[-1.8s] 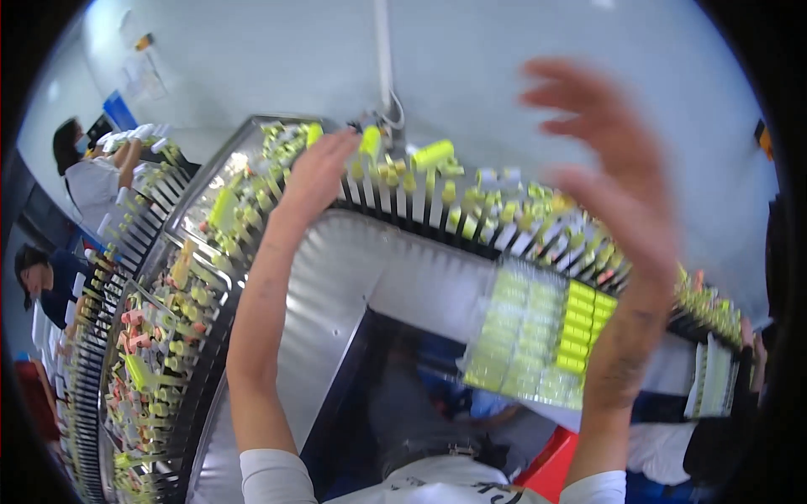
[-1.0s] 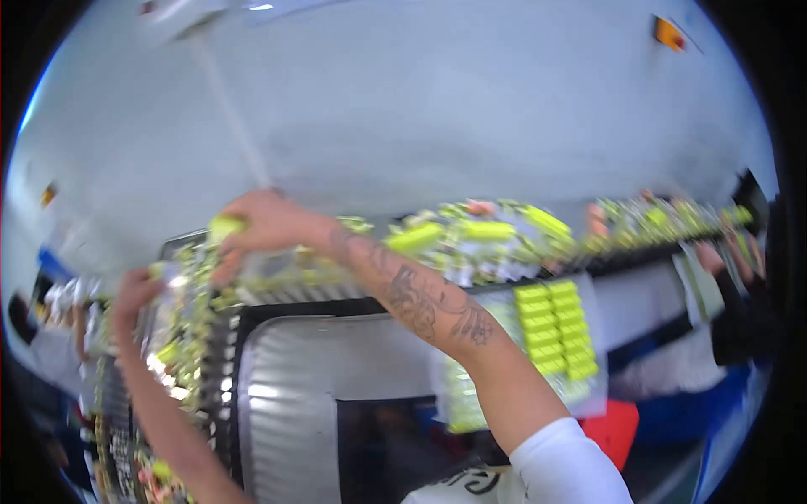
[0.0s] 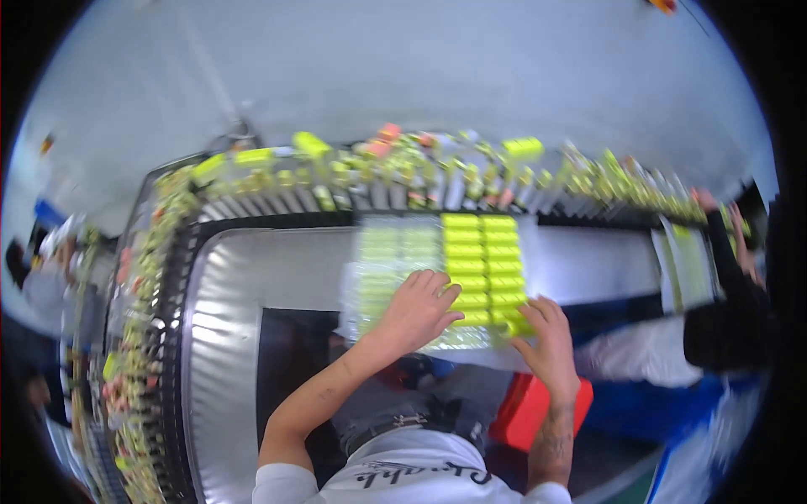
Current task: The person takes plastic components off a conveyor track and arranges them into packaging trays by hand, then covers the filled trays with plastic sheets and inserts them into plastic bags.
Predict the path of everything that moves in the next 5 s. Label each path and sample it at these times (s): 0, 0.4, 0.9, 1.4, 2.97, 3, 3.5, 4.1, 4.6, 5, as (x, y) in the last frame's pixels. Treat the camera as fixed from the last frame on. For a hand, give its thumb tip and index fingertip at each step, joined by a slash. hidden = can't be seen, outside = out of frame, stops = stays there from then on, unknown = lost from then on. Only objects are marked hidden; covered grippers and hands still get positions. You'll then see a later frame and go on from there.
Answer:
neon yellow plastic shell: (469, 318) (463, 345) stops
neon yellow plastic shell: (517, 323) (513, 333) (508, 347) stops
neon yellow plastic shell: hidden (237, 163) (203, 165) (247, 244) hidden hidden hidden hidden hidden hidden
neon yellow plastic shell: hidden (287, 155) (227, 149) (432, 225) (388, 249) (380, 252) (427, 230) stops
neon yellow plastic shell: hidden hidden hidden hidden (155, 196) (155, 196) (139, 236) (129, 269) (125, 278) (374, 233)
left hand: (458, 315)/(456, 292) (233, 190)/(229, 169) (198, 179)/(200, 168) (246, 259)/(243, 228) (242, 356)/(229, 346) (234, 352)/(222, 344) (162, 202)/(160, 213) (126, 279)/(118, 267) (127, 294)/(123, 264) (386, 251)/(384, 220)
right hand: (516, 344)/(525, 313) (371, 258)/(372, 227) (233, 153)/(235, 148) (411, 246)/(412, 203) (385, 255)/(381, 230) (371, 262)/(367, 238) (318, 308)/(314, 286) (343, 203)/(353, 186) (442, 228)/(455, 218) (529, 341)/(537, 326)

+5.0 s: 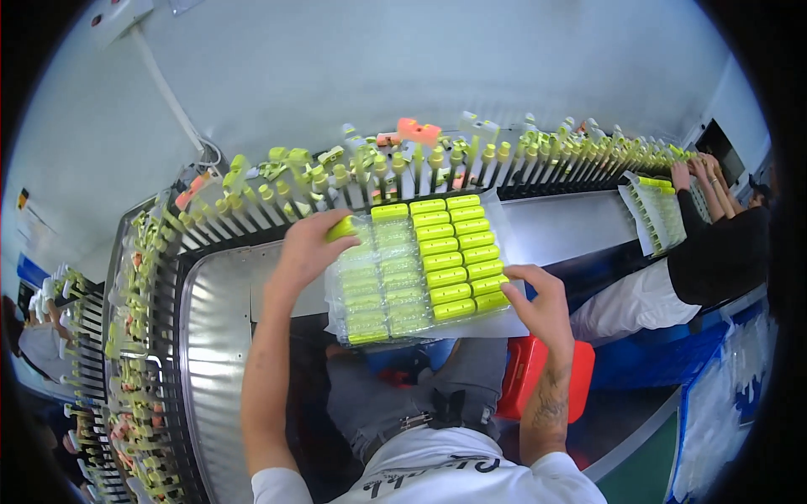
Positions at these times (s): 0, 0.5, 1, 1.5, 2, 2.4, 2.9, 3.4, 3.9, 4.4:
neon yellow plastic shell: (340, 228) (388, 227) stops
left hand: (355, 242)/(346, 215) (364, 235)/(360, 206) (264, 308)/(255, 291) (259, 307)/(250, 296) (269, 274)/(257, 264) (273, 274)/(263, 264) (270, 273)/(260, 264) (268, 283)/(259, 272) (390, 356)/(388, 329) (562, 365)/(554, 307)
right hand: (505, 288)/(509, 273) (547, 306)/(551, 296) (518, 225)/(530, 216) (505, 234)/(515, 224) (511, 231)/(521, 222) (515, 234)/(524, 226) (512, 234)/(521, 226) (509, 234)/(517, 226) (528, 233)/(535, 225) (536, 230)/(543, 222)

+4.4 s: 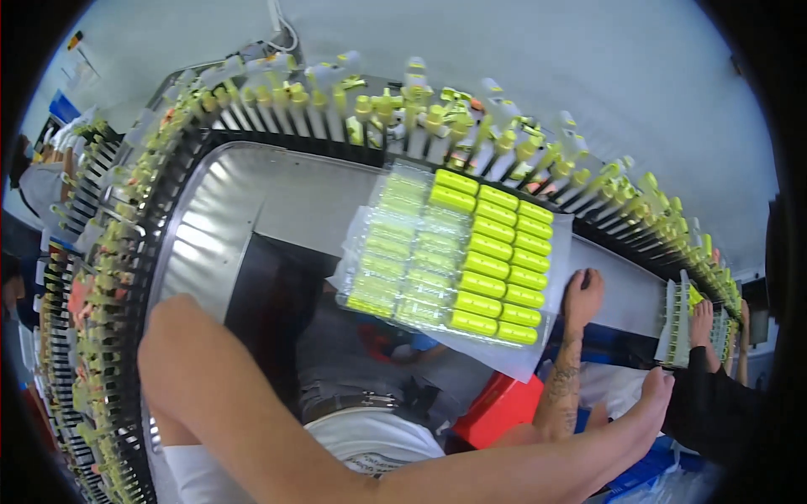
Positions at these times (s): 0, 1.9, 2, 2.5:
left hand: (579, 459)/(613, 395) (254, 274)/(236, 237) (253, 274)/(236, 237) (231, 275)/(217, 242)

